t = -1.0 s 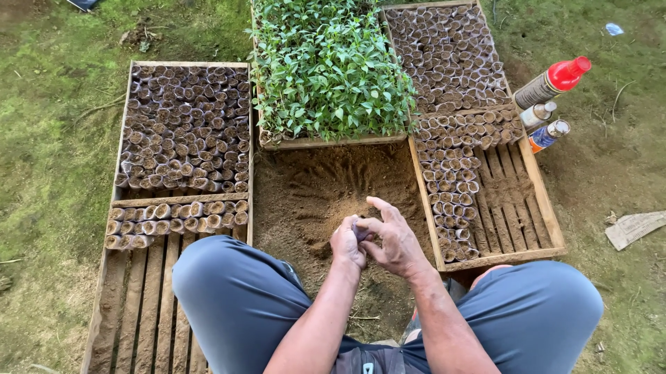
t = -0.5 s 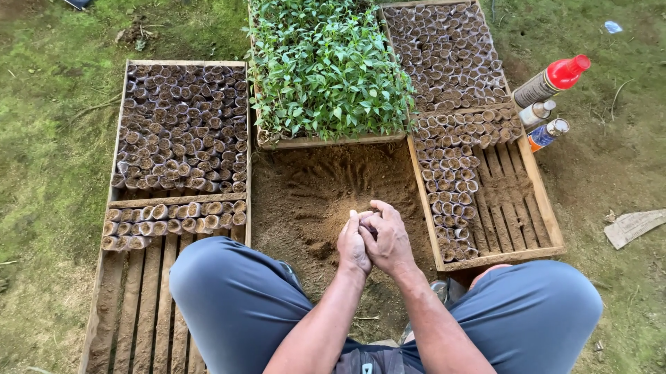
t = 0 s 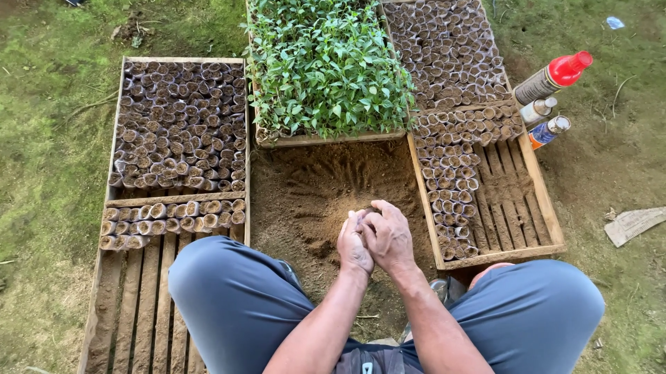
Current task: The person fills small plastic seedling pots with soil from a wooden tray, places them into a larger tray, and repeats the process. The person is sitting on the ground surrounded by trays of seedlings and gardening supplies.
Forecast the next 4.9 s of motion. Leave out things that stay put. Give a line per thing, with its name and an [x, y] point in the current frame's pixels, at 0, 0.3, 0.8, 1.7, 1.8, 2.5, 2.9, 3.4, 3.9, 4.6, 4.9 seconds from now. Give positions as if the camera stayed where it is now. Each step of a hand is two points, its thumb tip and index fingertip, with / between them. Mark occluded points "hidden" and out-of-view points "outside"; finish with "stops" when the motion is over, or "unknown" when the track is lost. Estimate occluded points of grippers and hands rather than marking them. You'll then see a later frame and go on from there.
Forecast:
small plastic seedling pot: [365, 228] [363, 229] [345, 223] [341, 223] [341, 223] [343, 219] [345, 218] [342, 217] [345, 214] [338, 214] [336, 215]
left hand: [349, 211]/[362, 211] [349, 214]/[360, 212] [326, 214]/[338, 212] [311, 215]/[336, 210] [310, 215]/[337, 209] [305, 211]/[343, 207] [306, 211]/[343, 207] [302, 210]/[343, 205] [326, 202]/[341, 198] [302, 205]/[332, 200] [304, 205]/[334, 201]
right hand: [362, 227]/[365, 228] [357, 238]/[357, 229] [380, 223]/[383, 214] [373, 230]/[370, 224] [370, 221]/[367, 216] [350, 214]/[345, 211] [350, 216]/[345, 212] [356, 229]/[346, 215] [344, 223]/[338, 210] [358, 248]/[368, 233] [358, 241]/[355, 238]

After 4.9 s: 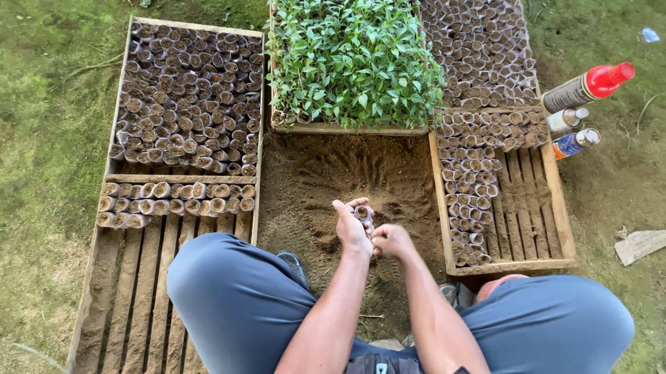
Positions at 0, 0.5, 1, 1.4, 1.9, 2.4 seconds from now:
small plastic seedling pot: [363, 215] [372, 217] [370, 213] [368, 212] [375, 212] [376, 212]
left hand: [331, 202]/[363, 200] [342, 200]/[370, 205] [336, 199]/[369, 200] [332, 200]/[369, 198] [357, 196]/[375, 209] [357, 195]/[375, 204]
right hand: [375, 241]/[372, 237] [393, 213]/[384, 205] [381, 223]/[379, 215] [377, 215]/[375, 210] [381, 204]/[379, 207] [380, 225]/[380, 213]

